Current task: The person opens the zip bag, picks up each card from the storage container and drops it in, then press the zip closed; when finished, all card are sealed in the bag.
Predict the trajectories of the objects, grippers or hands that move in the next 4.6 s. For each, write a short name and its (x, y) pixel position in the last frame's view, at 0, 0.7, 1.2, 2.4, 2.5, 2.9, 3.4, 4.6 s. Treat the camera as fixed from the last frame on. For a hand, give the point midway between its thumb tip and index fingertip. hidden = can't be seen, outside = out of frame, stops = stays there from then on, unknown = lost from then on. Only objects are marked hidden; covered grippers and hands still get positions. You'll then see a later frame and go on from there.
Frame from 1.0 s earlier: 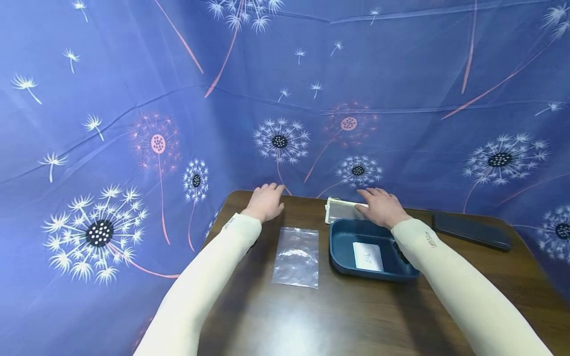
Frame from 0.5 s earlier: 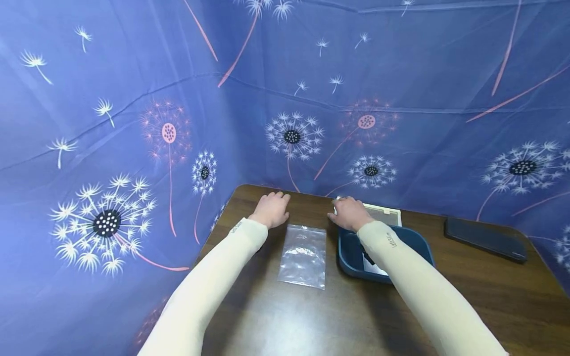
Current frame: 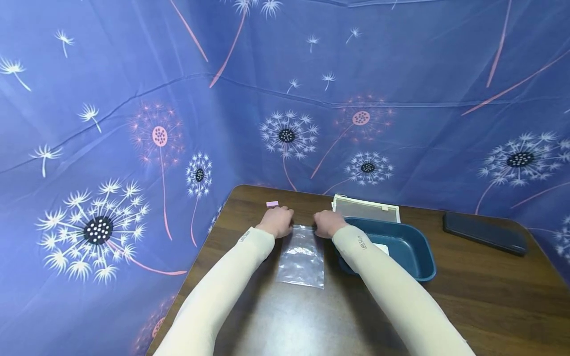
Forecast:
clear plastic zip bag: (301, 256) (303, 257) (303, 258) (313, 242) (313, 240) (314, 229) (318, 218) (320, 227)
left hand: (295, 223) (299, 232) (297, 234) (297, 218) (298, 216) (304, 205) (309, 198) (310, 193)
right hand: (324, 231) (322, 236) (324, 236) (332, 218) (332, 217) (336, 210) (339, 206) (336, 228)

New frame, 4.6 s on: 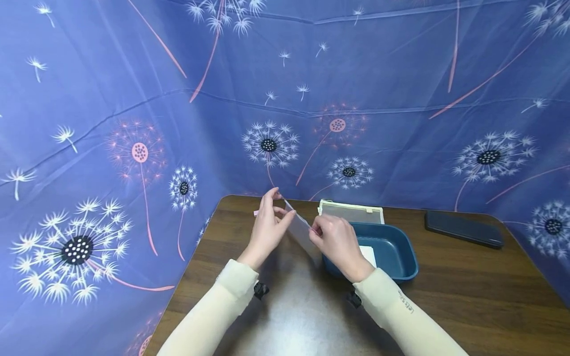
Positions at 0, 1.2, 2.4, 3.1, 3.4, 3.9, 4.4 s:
clear plastic zip bag: (303, 232) (304, 229) (301, 226) (301, 225) (298, 223) (296, 222) (292, 222)
left hand: (292, 200) (308, 222) (307, 225) (305, 226) (304, 227) (299, 230) (297, 229)
right hand: (319, 232) (320, 236) (318, 237) (317, 239) (316, 239) (310, 242) (302, 235)

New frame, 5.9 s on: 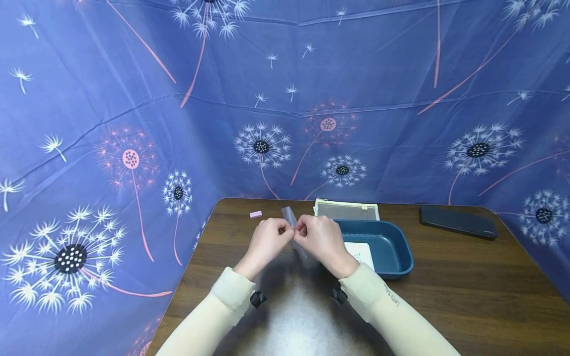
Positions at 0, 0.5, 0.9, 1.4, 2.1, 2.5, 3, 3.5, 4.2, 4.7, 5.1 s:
clear plastic zip bag: (293, 227) (291, 231) (289, 234) (291, 234) (290, 233) (292, 237) (293, 240) (294, 239) (295, 231) stops
left hand: (294, 237) (286, 239) (278, 240) (278, 242) (283, 219) (289, 218) (290, 221) (291, 221) (286, 218) (281, 231) (280, 235)
right hand: (303, 233) (312, 230) (317, 228) (322, 227) (311, 231) (310, 231) (312, 230) (313, 230) (319, 235) stops

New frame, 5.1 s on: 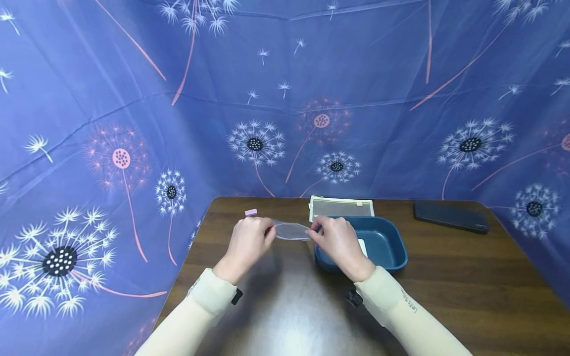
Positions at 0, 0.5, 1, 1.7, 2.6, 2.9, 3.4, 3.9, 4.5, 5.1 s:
clear plastic zip bag: (291, 231) (293, 232) (292, 231) (293, 233) (294, 232) (295, 232) (300, 229) (302, 228) (306, 227) (308, 226)
left hand: (275, 233) (283, 229) (284, 226) (285, 229) (285, 226) (285, 225) (288, 221) (289, 220) (294, 218) (296, 218)
right hand: (315, 235) (312, 234) (311, 234) (310, 236) (312, 238) (314, 238) (324, 234) (354, 230) (366, 233) (361, 231)

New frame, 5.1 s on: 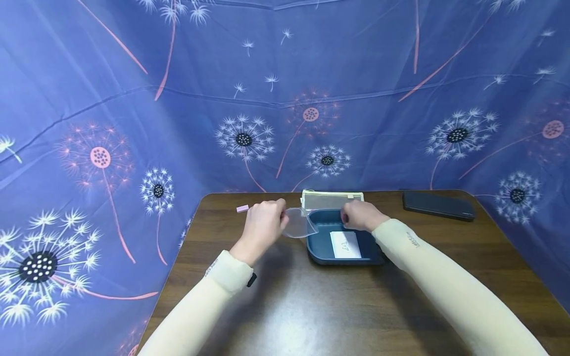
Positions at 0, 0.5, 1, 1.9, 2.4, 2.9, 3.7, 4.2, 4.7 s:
white card with handwriting: (346, 244) (346, 244) (345, 245) (347, 244) (347, 241) (350, 239) (352, 238) (344, 231) (330, 204)
right hand: (352, 226) (349, 235) (349, 240) (350, 242) (355, 235) (362, 228) (364, 230) (361, 225) (356, 202)

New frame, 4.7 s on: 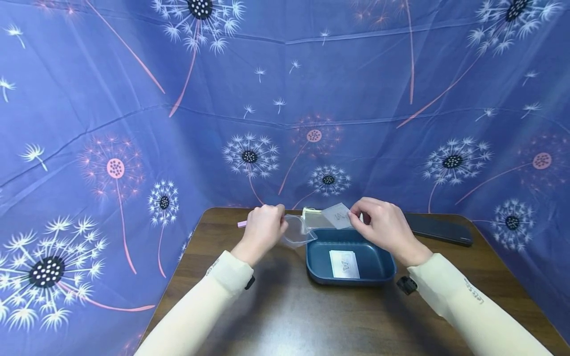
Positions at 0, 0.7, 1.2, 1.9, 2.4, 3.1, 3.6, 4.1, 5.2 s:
white card with handwriting: (338, 217) (309, 220) (304, 233) (298, 240) (298, 243) hidden hidden hidden hidden
right hand: (358, 218) (332, 221) (321, 233) (312, 240) (307, 242) (304, 242) (305, 240) (315, 236) (350, 236)

